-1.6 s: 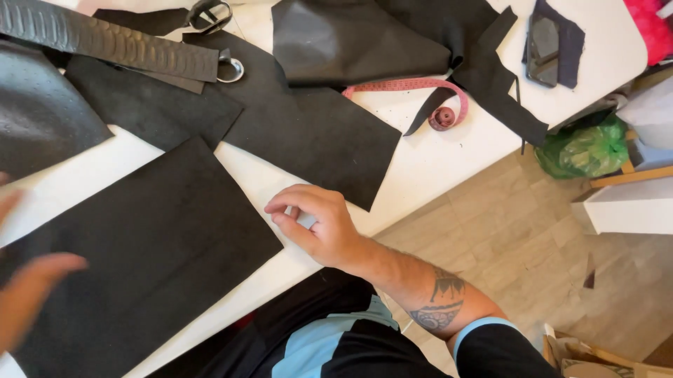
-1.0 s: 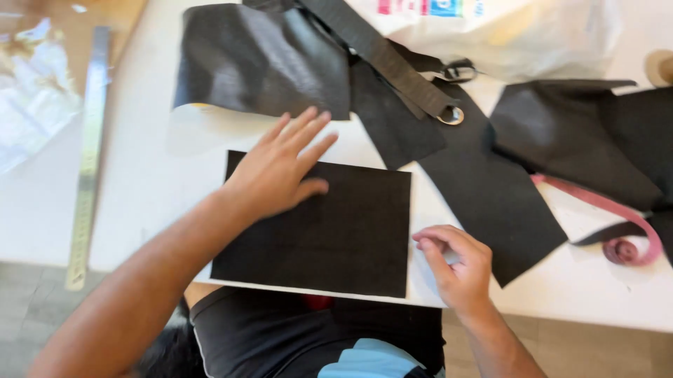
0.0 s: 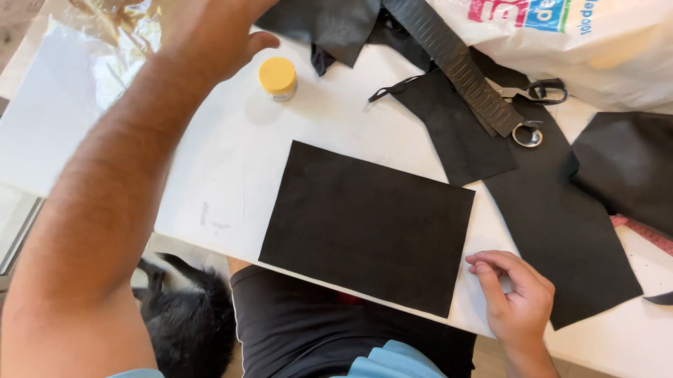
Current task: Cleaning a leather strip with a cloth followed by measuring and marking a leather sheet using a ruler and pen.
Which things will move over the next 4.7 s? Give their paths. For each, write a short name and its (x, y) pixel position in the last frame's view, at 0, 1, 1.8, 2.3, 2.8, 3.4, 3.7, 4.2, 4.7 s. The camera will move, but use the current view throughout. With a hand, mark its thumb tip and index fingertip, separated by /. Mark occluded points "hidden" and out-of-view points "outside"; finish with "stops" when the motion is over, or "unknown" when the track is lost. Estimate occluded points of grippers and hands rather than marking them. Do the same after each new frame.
rectangular black leather sheet: (368, 228) (368, 228) (363, 196) (360, 207) (353, 210) (351, 220) (330, 223) (327, 208) (324, 208)
steel ruler: (216, 163) (292, 236) (290, 211) (275, 226) (302, 223) (388, 218) (367, 234) (356, 220) (360, 226)
right hand: (482, 259)/(474, 260) (479, 265)/(473, 266) (363, 258)/(349, 186) (365, 249)/(363, 194) (388, 305)/(388, 247) (449, 284)/(445, 256) (420, 307)/(421, 277) (408, 308)/(412, 277) (392, 330)/(405, 289)

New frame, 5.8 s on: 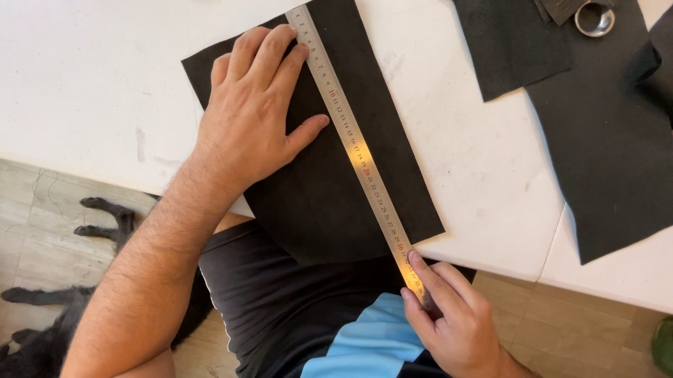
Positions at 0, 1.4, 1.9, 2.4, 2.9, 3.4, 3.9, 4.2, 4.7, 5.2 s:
rectangular black leather sheet: (313, 136) hidden hidden (317, 154) (318, 149) (312, 140) (316, 143) (315, 153) (313, 146) (322, 145)
steel ruler: (363, 166) hidden hidden (345, 173) (367, 182) (367, 178) (371, 179) (373, 192) (364, 178) (369, 188)
folded soft black leather piece: (660, 63) (660, 63) outside outside outside outside outside outside outside hidden
long matte black leather piece: (605, 152) (605, 152) (605, 152) (605, 152) outside outside outside outside outside outside
right hand: (408, 287)/(413, 253) outside unknown

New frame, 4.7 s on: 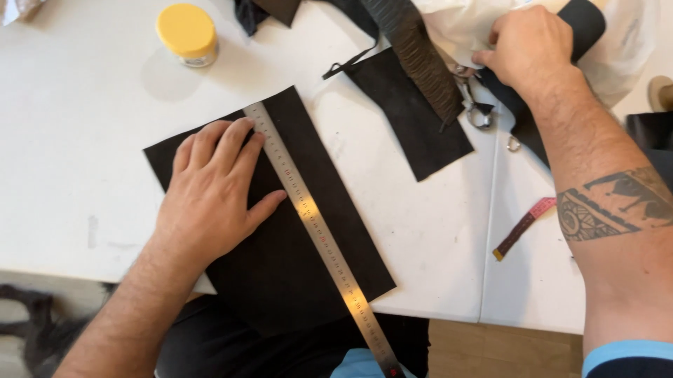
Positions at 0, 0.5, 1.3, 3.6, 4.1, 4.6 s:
rectangular black leather sheet: (273, 210) (281, 208) (272, 211) (292, 210) (292, 210) (306, 218)
steel ruler: (322, 236) (327, 245) (325, 246) (336, 198) (345, 210) (341, 203)
long matte black leather piece: (536, 105) (535, 109) (500, 119) stops
large metal scissors: (468, 86) (468, 86) (467, 106) (472, 120) stops
black marking pen: hidden hidden (484, 72) (493, 235) (486, 248) (449, 254)
right hand: (477, 55)/(497, 47) (489, 60)/(494, 38) (514, 100)/(494, 120) (478, 227)/(473, 239) (451, 252)/(480, 264) (417, 245)/(447, 261)

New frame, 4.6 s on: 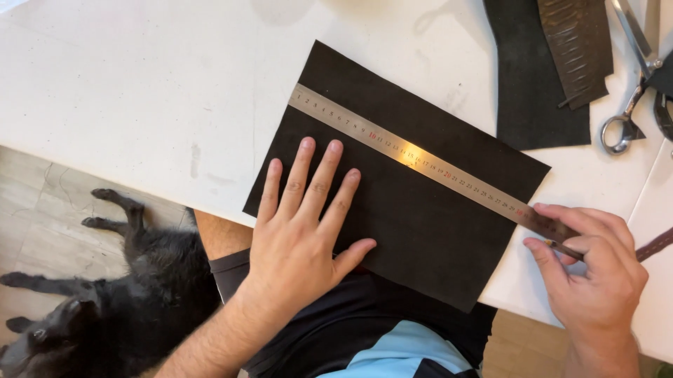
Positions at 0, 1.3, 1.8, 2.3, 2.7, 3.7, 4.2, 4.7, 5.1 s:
rectangular black leather sheet: (394, 178) (374, 183) (376, 181) (391, 178) (402, 180) (373, 182) (386, 184) (392, 179) (383, 182)
steel ruler: (436, 168) (446, 166) (449, 165) (439, 167) (447, 165) stops
black marking pen: (570, 252) (576, 239) (578, 239) (583, 238) (584, 235) (576, 233) (579, 230) stops
left hand: (377, 238)/(356, 172) (333, 146)/(316, 94) (337, 145)/(317, 88) (335, 147)/(304, 77) (326, 147)/(271, 60) (324, 150)/(289, 71) (324, 153)/(285, 77) (328, 150)/(280, 73) (325, 155)/(285, 75)
right hand: (526, 232)/(565, 259) (543, 217)/(585, 247) (544, 215)/(584, 245) (544, 217)/(575, 241) (534, 217)/(574, 247) (546, 215)/(581, 241) (542, 213)/(566, 225) (543, 213)/(581, 244) (545, 212)/(583, 242)

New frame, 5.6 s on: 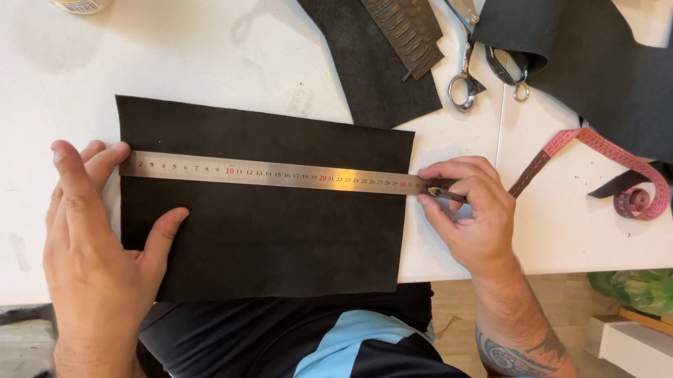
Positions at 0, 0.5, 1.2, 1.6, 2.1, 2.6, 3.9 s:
black marking pen: (448, 194) (448, 193) (455, 190) (457, 192) (458, 192) (464, 186) (454, 186)
left hand: (179, 199)/(59, 150) (179, 199)/(54, 149) (209, 235)/(169, 216) (272, 246)/(197, 184) (276, 242)/(198, 177) (274, 237)/(201, 175) (274, 228)/(210, 171)
right hand: (418, 187)/(451, 207) (419, 187)/(449, 207) (422, 186)/(451, 213) (425, 190)/(451, 215) (428, 188)/(453, 213) (433, 187)/(458, 210) (432, 184)/(456, 197)

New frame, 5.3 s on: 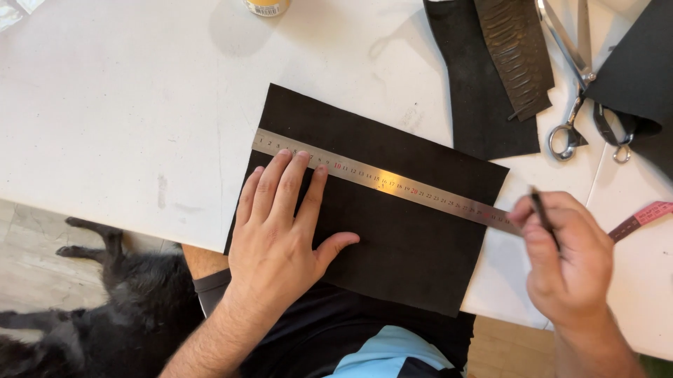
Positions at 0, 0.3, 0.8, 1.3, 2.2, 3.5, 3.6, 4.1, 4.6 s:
rectangular black leather sheet: (368, 202) (361, 199) (358, 198) (358, 195) (354, 194) (340, 191) stops
steel ruler: (408, 190) (403, 187) (401, 188) (402, 188) (398, 184) (383, 180) stops
black marking pen: (544, 218) (480, 203) (476, 208) (447, 65) (345, 92) (355, 102) (356, 102) (363, 99) (363, 104)
right hand: (534, 223)/(522, 225) (458, 215)/(492, 224) (449, 219)/(482, 225) (446, 133)/(439, 79) (321, 112)/(327, 103) (311, 134)/(312, 139) (311, 134)/(312, 139) (322, 133)/(314, 137) (321, 133)/(312, 140)

